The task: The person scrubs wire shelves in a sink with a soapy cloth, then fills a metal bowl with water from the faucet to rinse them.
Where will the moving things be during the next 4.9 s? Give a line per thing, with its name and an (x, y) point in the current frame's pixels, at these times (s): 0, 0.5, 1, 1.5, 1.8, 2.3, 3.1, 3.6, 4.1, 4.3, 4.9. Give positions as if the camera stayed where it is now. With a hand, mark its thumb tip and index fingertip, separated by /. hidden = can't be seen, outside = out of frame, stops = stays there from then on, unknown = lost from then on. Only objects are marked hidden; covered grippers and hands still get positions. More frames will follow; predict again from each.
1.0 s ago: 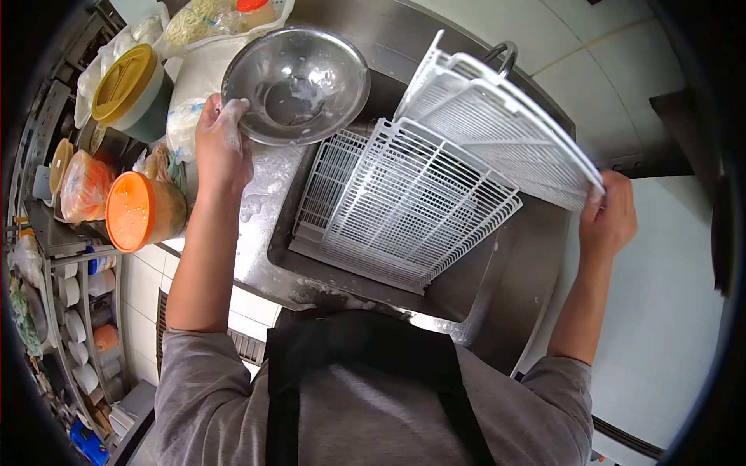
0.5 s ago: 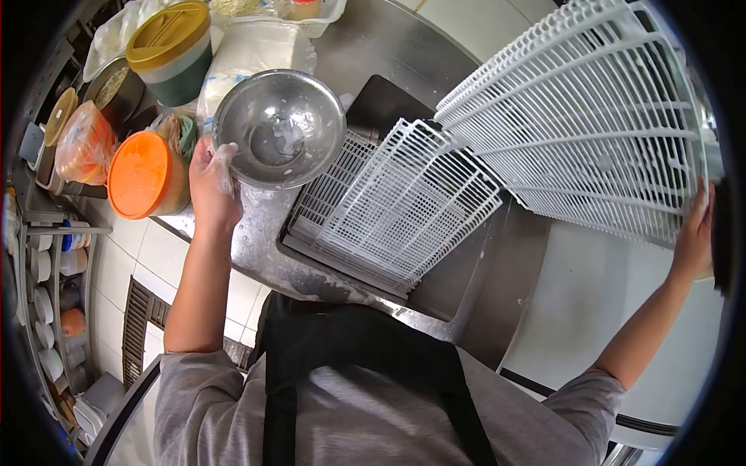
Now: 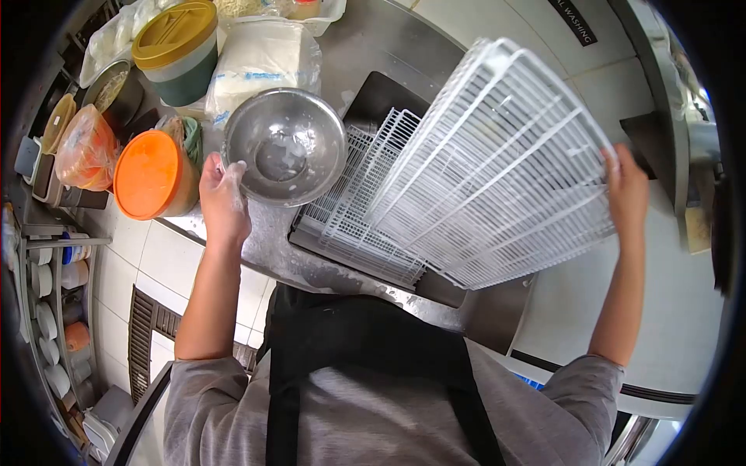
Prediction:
stainless steel bowl: (284, 147) (301, 155) (399, 141) (440, 157) (452, 160) (445, 123) (455, 122) (459, 115) (463, 121) (479, 119) (463, 129)
stack of white wire shelves: (495, 169) (439, 181) (417, 183) (424, 181) stops
left hand: (241, 162)/(229, 163) (260, 169)/(251, 165) (366, 140)/(359, 138) (419, 144)/(422, 137) (438, 135)/(443, 122) (423, 120)/(420, 110) (396, 129)/(397, 131) (406, 116)/(404, 109) (418, 140)/(426, 128) (427, 141)/(427, 139) (402, 111)/(404, 99)
right hand: (609, 153)/(609, 155) (525, 164)/(528, 168) (484, 149)/(485, 155) (466, 120)/(456, 118) (466, 111)/(456, 108) (466, 125)/(473, 111) (471, 133)/(473, 119) (474, 130)/(487, 108) (488, 140)/(502, 119) (495, 139)/(509, 117) (477, 155)/(486, 141)

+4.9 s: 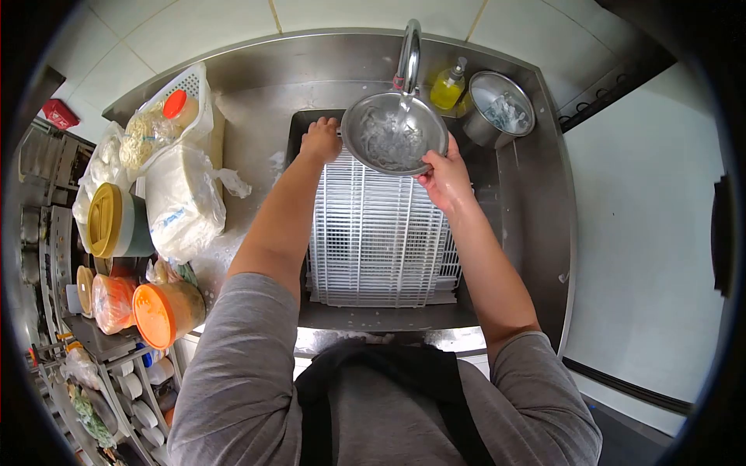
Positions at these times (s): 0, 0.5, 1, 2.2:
stainless steel bowl: (394, 133) (395, 113) (413, 110) (444, 95)
stack of white wire shelves: (375, 221) (377, 232) (379, 287) (351, 366)
left hand: (337, 140)/(335, 125) (348, 143)/(345, 140) (341, 169)/(336, 166) (356, 226)/(334, 207)
right hand: (424, 156)/(435, 127) (432, 136)/(441, 105) (450, 135)/(454, 106) (483, 123)/(479, 102)

